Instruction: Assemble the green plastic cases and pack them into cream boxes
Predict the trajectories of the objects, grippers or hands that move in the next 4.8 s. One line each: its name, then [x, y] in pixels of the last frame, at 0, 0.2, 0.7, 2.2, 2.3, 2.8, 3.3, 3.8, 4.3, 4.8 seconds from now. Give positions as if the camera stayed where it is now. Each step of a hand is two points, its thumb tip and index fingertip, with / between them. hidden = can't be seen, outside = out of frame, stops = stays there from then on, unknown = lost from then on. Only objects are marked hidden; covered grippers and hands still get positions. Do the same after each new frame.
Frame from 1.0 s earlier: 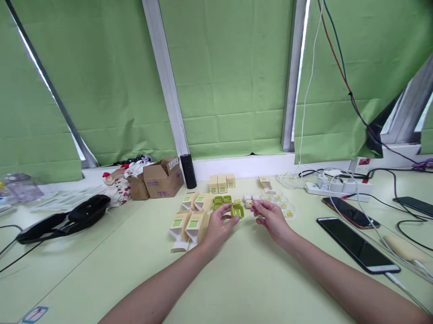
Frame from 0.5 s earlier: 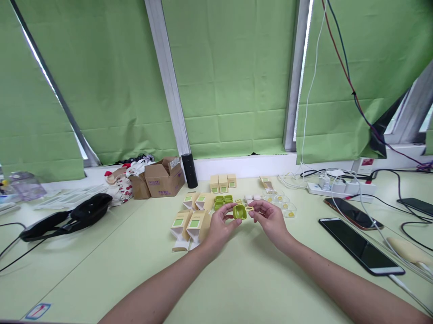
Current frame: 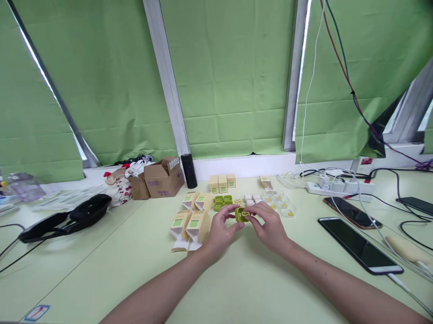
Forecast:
small cream ring loop: [245, 213] hidden hidden [239, 209] [239, 210] [238, 218] stops
left hand: [245, 223]/[241, 208] [247, 225]/[242, 208] [247, 226]/[242, 209] [241, 217]/[238, 205] [237, 213]/[238, 209] [239, 217]/[239, 219] stops
right hand: [249, 215]/[243, 213] [250, 214]/[244, 214] [249, 215]/[245, 218] [250, 222]/[242, 205] stops

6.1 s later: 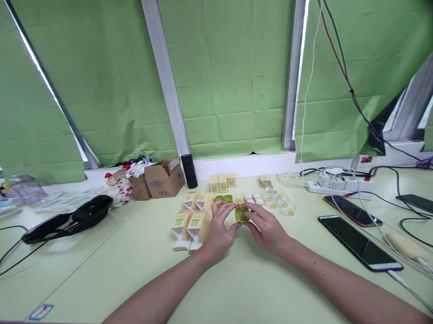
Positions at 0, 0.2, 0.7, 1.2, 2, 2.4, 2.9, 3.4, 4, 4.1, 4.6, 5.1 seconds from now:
green plastic case: [242, 214] [241, 214] [241, 214] [241, 215] [243, 213] [243, 212] [243, 210] [243, 211] [242, 215] [241, 215] [234, 211] [233, 210]
left hand: [239, 222]/[241, 206] [239, 222]/[242, 207] [239, 222]/[242, 207] [238, 221]/[241, 206] [238, 221]/[239, 205] [235, 216]/[238, 207] [235, 211]/[237, 209] [237, 212]/[239, 214] [236, 222]/[245, 206] [236, 221]/[244, 206] [236, 219]/[231, 205] [238, 219]/[231, 204]
right hand: [248, 221]/[239, 216] [249, 221]/[239, 216] [249, 220]/[238, 216] [248, 220]/[239, 218] [248, 219]/[241, 209] [249, 216]/[245, 203] [247, 220]/[246, 204] [248, 219]/[245, 206] [245, 222]/[242, 208] [246, 221]/[244, 207] [271, 215]/[259, 206] [262, 209]/[257, 204]

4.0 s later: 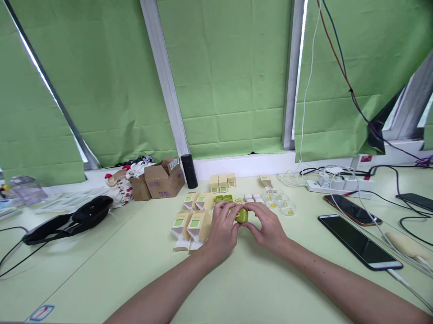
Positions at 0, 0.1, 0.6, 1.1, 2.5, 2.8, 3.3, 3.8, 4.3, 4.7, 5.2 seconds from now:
green plastic case: [242, 215] [241, 214] [234, 210] [233, 210] [234, 211] [234, 212] [237, 213] [238, 216] [240, 217] [242, 217] [237, 214]
white plastic insert: hidden hidden hidden [257, 206] [251, 211] [251, 210] [247, 212] [246, 214] [246, 214] [246, 214] [242, 212]
left hand: [236, 222]/[245, 206] [236, 221]/[244, 206] [236, 219]/[231, 204] [238, 218]/[231, 204] [237, 220]/[232, 205] [236, 220]/[232, 205] [236, 222]/[236, 206] [239, 224]/[239, 209] [243, 227]/[239, 212] [245, 225]/[239, 212] [237, 209]/[241, 215]
right hand: [245, 221]/[242, 208] [246, 221]/[244, 206] [271, 214]/[259, 205] [262, 209]/[257, 203] [247, 217]/[247, 208] [249, 215]/[246, 207] [246, 214]/[245, 210] [245, 215]/[244, 216] [245, 214]/[245, 220] [245, 213]/[245, 220] [245, 222]/[247, 211]

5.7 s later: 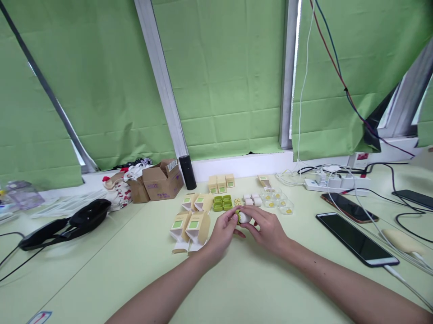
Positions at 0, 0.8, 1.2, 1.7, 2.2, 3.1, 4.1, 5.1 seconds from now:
green plastic case: [238, 216] [234, 214] [235, 213] [234, 217] [235, 216] [243, 211] [236, 208] [229, 206]
small cream ring loop: hidden hidden hidden hidden hidden [244, 218] [229, 205] [223, 203]
white plastic insert: [244, 217] [240, 217] [240, 217] [238, 217] [239, 218] [248, 210] hidden [234, 208]
left hand: [242, 214]/[244, 206] [241, 213]/[240, 204] [241, 215]/[241, 205] [245, 217]/[244, 207] [243, 215]/[242, 206] [234, 218]/[241, 205] [237, 211]/[234, 206] [231, 204]/[231, 207]
right hand: [245, 221]/[239, 211] [244, 221]/[235, 211] [244, 221]/[235, 209] [244, 222]/[234, 211] [244, 224]/[236, 208] [247, 206]/[246, 207] [279, 208]/[279, 208] [252, 225]/[247, 209]

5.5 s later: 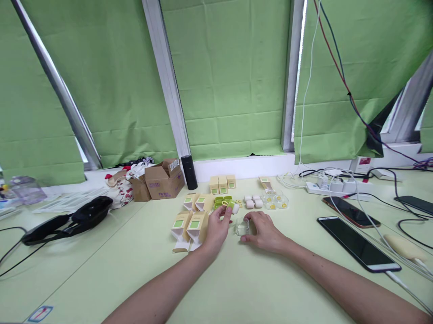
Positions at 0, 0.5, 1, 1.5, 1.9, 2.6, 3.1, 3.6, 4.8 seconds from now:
green plastic case: [231, 206] [232, 207] [231, 207] [232, 207] [235, 209] [237, 210] [239, 211] [242, 212] [247, 207]
small cream ring loop: [225, 203] [226, 204] [225, 203] [226, 204] [229, 205] [231, 207] [234, 207] [238, 210] [240, 211]
white plastic insert: [235, 209] [236, 210] [235, 209] [237, 210] [239, 213] [240, 216] [240, 217] hidden [253, 207]
clear plastic cover with yellow mark: [243, 229] [245, 227] [245, 226] [245, 220] [244, 218] [243, 219] [241, 220] [242, 219] [253, 208]
left hand: [233, 205]/[233, 211] [233, 206]/[234, 210] [233, 206]/[233, 210] [233, 206]/[234, 210] [236, 209]/[237, 212] [238, 212]/[239, 214] [239, 212]/[239, 213] [240, 213]/[237, 208] [245, 219]/[240, 206]
right hand: [242, 239]/[244, 223] [248, 230]/[247, 213] [248, 229]/[245, 217] [242, 221]/[243, 212] [243, 220]/[242, 212] [242, 220]/[242, 211] [244, 221]/[242, 208] [245, 218]/[244, 204] [255, 206]/[250, 204]

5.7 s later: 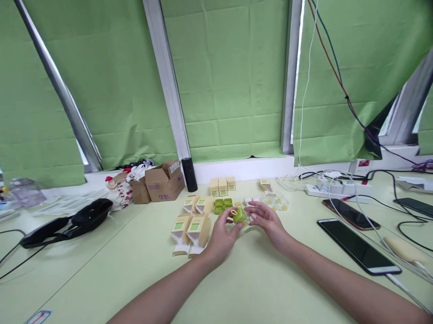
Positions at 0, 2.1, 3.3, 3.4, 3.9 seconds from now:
green plastic case: [239, 215] [242, 228] hidden hidden hidden
clear plastic cover with yellow mark: [247, 219] [244, 236] hidden hidden hidden
cream cardboard box: [265, 185] [230, 197] [239, 213] [239, 213] [240, 220]
left hand: [243, 223]/[238, 209] [228, 203]/[233, 204] [229, 221]/[234, 218] [228, 221]/[236, 220] [238, 225]/[233, 212]
right hand: [250, 214]/[249, 205] [248, 222]/[233, 214] [258, 216]/[251, 212] stops

